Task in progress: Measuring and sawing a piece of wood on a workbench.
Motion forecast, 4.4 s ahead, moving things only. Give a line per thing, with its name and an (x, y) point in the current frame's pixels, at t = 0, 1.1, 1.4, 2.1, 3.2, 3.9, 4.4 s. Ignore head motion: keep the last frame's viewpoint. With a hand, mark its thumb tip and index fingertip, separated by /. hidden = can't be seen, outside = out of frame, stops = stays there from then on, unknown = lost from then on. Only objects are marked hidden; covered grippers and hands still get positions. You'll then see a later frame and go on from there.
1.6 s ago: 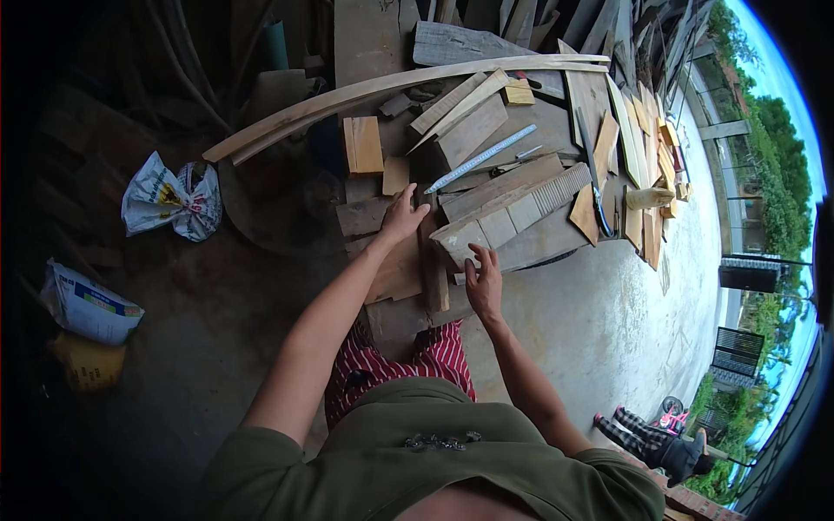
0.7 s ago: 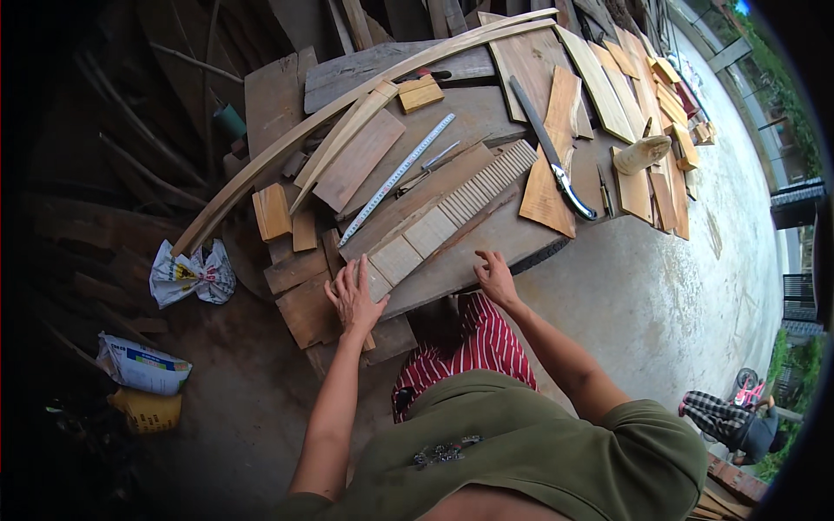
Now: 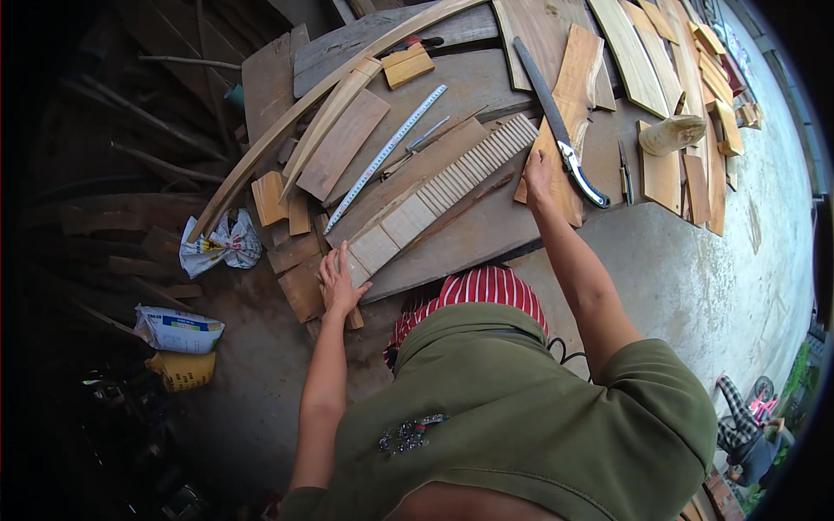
metal ruler: (383, 154) (383, 154) (383, 154) (379, 145) (418, 227) (407, 123) (417, 108)
blue and white pen: (427, 133) (421, 143) (419, 146) (424, 114) stops
left hand: (367, 288)/(341, 242) (382, 277)/(347, 241) (374, 253)/(347, 234) (359, 230)/(352, 222) (346, 294)/(348, 292) (375, 278)/(347, 260) (370, 280)/(351, 234)
right hand: (532, 149)/(534, 150) (423, 147)/(417, 140) (427, 141)/(425, 137) (426, 147)/(426, 139) (443, 212)/(441, 209) (443, 121)/(430, 98) (454, 187)/(425, 169)

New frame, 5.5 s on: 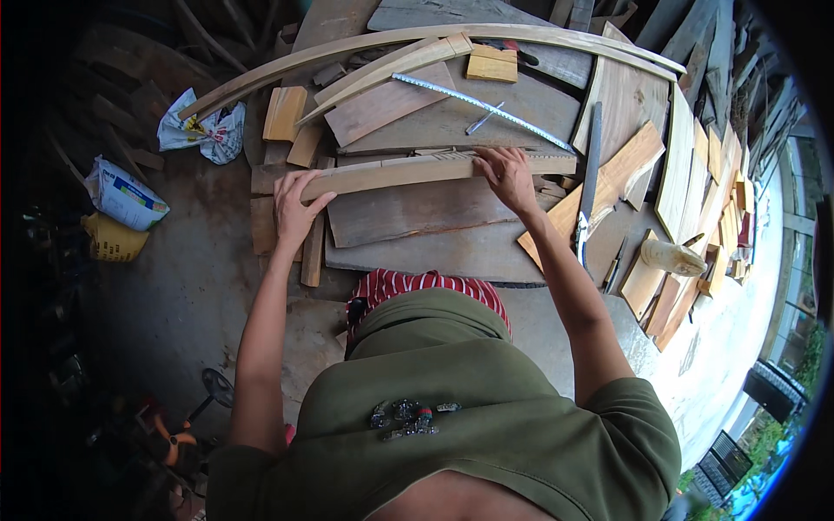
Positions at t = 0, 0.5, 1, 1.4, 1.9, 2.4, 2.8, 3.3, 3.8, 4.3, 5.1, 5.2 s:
grooved wooden beam: (437, 169) (433, 199) (432, 198) (433, 198) (438, 204) (436, 200) (431, 193) (431, 187) (428, 188) (425, 160) (425, 172) (425, 172)
metal ruler: (486, 106) (486, 106) (486, 106) (486, 106) (485, 110) (458, 159) (442, 215) (463, 229) (513, 187) (494, 140) (449, 220) (450, 221)
left hand: (331, 194)/(318, 172) (350, 238)/(342, 191) (348, 240)/(343, 190) (349, 242)/(343, 189) (359, 243)/(350, 189) (359, 242)/(349, 187) (387, 215)/(374, 177) (380, 236)/(372, 180) (374, 227)/(371, 179) (382, 222)/(367, 179) (417, 220)/(413, 181) (419, 216)/(419, 179)
right hand: (478, 161)/(479, 150) (485, 196)/(481, 186) (512, 216)/(510, 195) (517, 193)/(513, 186) (502, 130)/(500, 112) (487, 207)/(479, 179) (461, 243)/(451, 216) (474, 241)/(475, 216) (502, 200)/(509, 194) (491, 158)/(498, 140) (457, 232)/(461, 208) (460, 234)/(463, 210)

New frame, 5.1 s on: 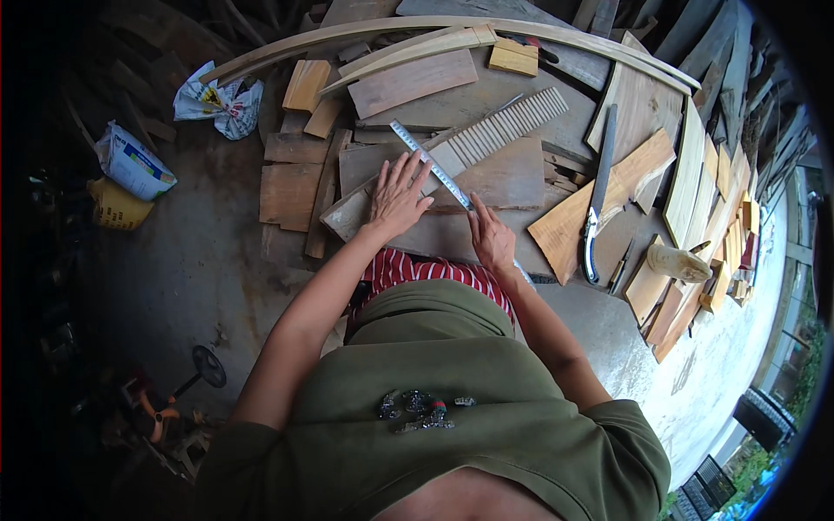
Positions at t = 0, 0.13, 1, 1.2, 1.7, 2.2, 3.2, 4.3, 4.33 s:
blue and white pen: (509, 102) (509, 102) (509, 102) (511, 98) (514, 90) (517, 81) (478, 208) stops
left hand: (429, 200)/(429, 161) (432, 197)/(435, 160) (438, 194)/(446, 156) (437, 197)/(448, 156) (436, 205)/(446, 162) (433, 202)/(447, 160) (424, 197)/(442, 155) stops
right hand: (468, 216)/(474, 193) (471, 219)/(476, 195) (504, 153)/(504, 142) (507, 95)/(507, 95) (506, 102)/(499, 100) (499, 85)/(508, 85) (466, 209)/(469, 190) stops

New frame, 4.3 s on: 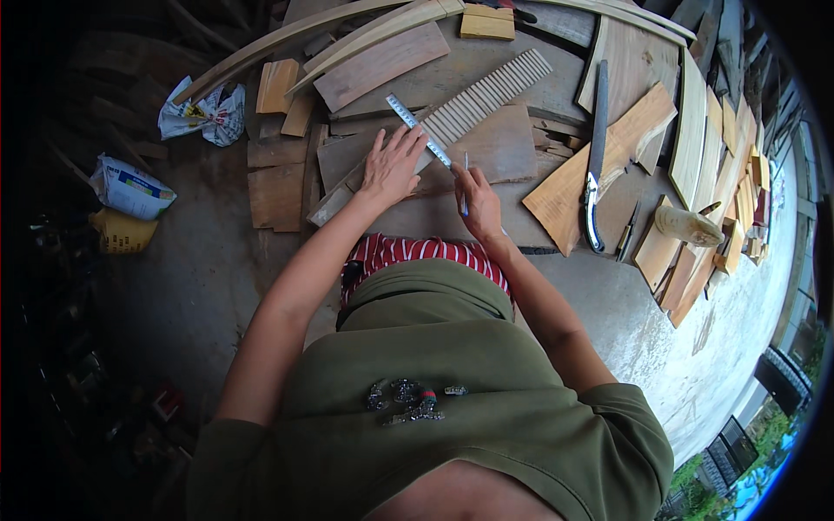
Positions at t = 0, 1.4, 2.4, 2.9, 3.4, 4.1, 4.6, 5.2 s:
blue and white pen: (464, 185) (466, 184) (455, 141) (450, 140) (460, 150) (472, 148) (450, 135) (485, 189)
right hand: (459, 186)/(456, 165) (459, 184)/(457, 165) (441, 134)/(437, 127) (435, 133)/(434, 125) (445, 143)/(443, 134) (456, 142)/(453, 136) (438, 129)/(436, 124) (471, 179)/(470, 170)

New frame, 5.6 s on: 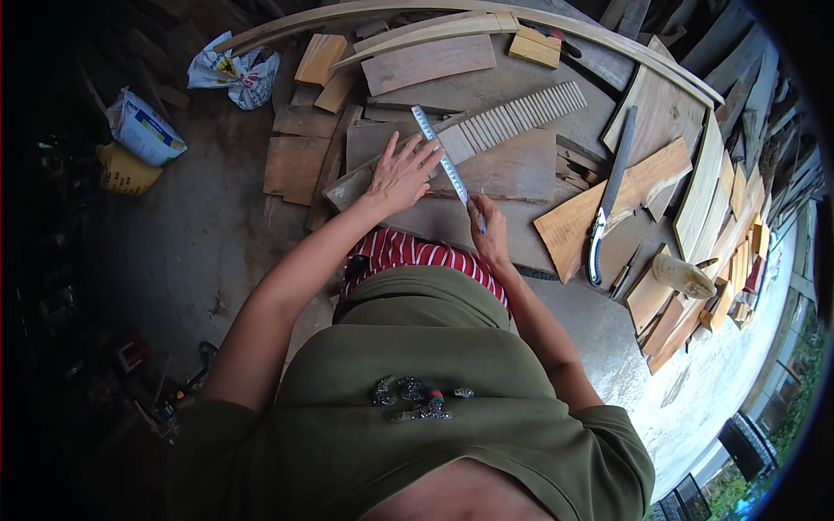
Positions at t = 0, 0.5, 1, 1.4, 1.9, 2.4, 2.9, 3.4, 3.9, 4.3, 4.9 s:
blue and white pen: (481, 214) (481, 208) (486, 203) (484, 204) (484, 203) (497, 181) (487, 154) (476, 146) (485, 164) (507, 203) (481, 150)
right hand: (471, 203)/(470, 196) (465, 199)/(473, 186) (474, 195)/(479, 182) (472, 196)/(477, 183) (472, 196)/(478, 182) (486, 162)/(487, 151) (468, 141)/(465, 135) (460, 135)/(459, 130) (470, 153)/(468, 146) (489, 189)/(488, 185) (463, 138)/(461, 133)

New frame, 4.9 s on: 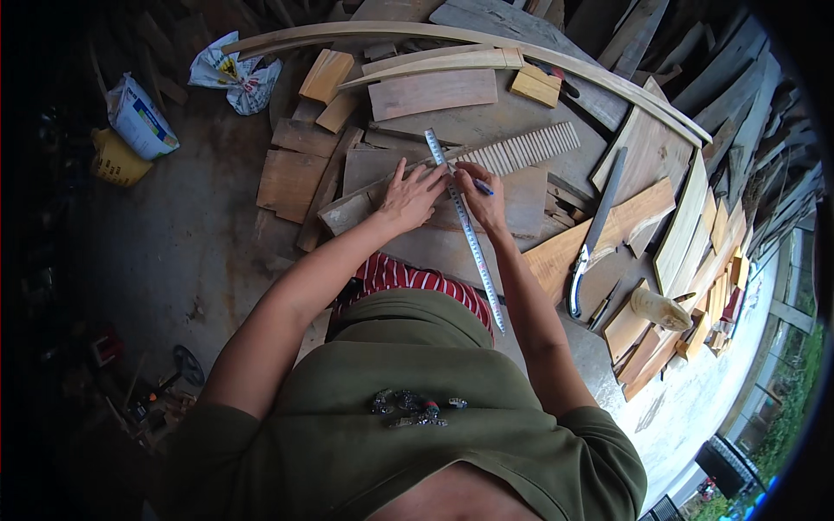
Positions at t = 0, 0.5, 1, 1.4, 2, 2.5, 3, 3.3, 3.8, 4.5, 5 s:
metal ruler: (467, 225) (467, 228) (465, 229) (541, 239) (534, 246) (540, 256) (549, 243) (549, 238) stops
blue and white pen: (476, 182) (485, 200) (475, 244) (538, 257) (532, 261) (536, 269) (548, 247) (544, 243) stops
folding hand saw: (593, 233) (593, 233) (593, 233) (593, 233) (593, 233) (593, 233) (593, 233) (593, 233) (592, 235) (587, 234) (572, 240)
left hand: (429, 211)/(446, 177) (427, 208)/(446, 174) (424, 207)/(446, 170) (402, 218)/(392, 162) (382, 203)/(396, 157) (379, 196)/(398, 150) (369, 211)/(394, 172) (372, 213)/(397, 174) (377, 211)/(396, 173) (371, 206)/(393, 163) (367, 201)/(392, 155)
right hand: (462, 170)/(459, 165) (469, 190)/(468, 183) (465, 231)/(469, 223) (535, 241)/(540, 236) (529, 249)/(531, 245) (534, 257)/(539, 254) (544, 238)/(563, 238) (539, 245)/(565, 233) (567, 277)/(590, 271) (560, 270)/(568, 282) (533, 273)/(550, 279)

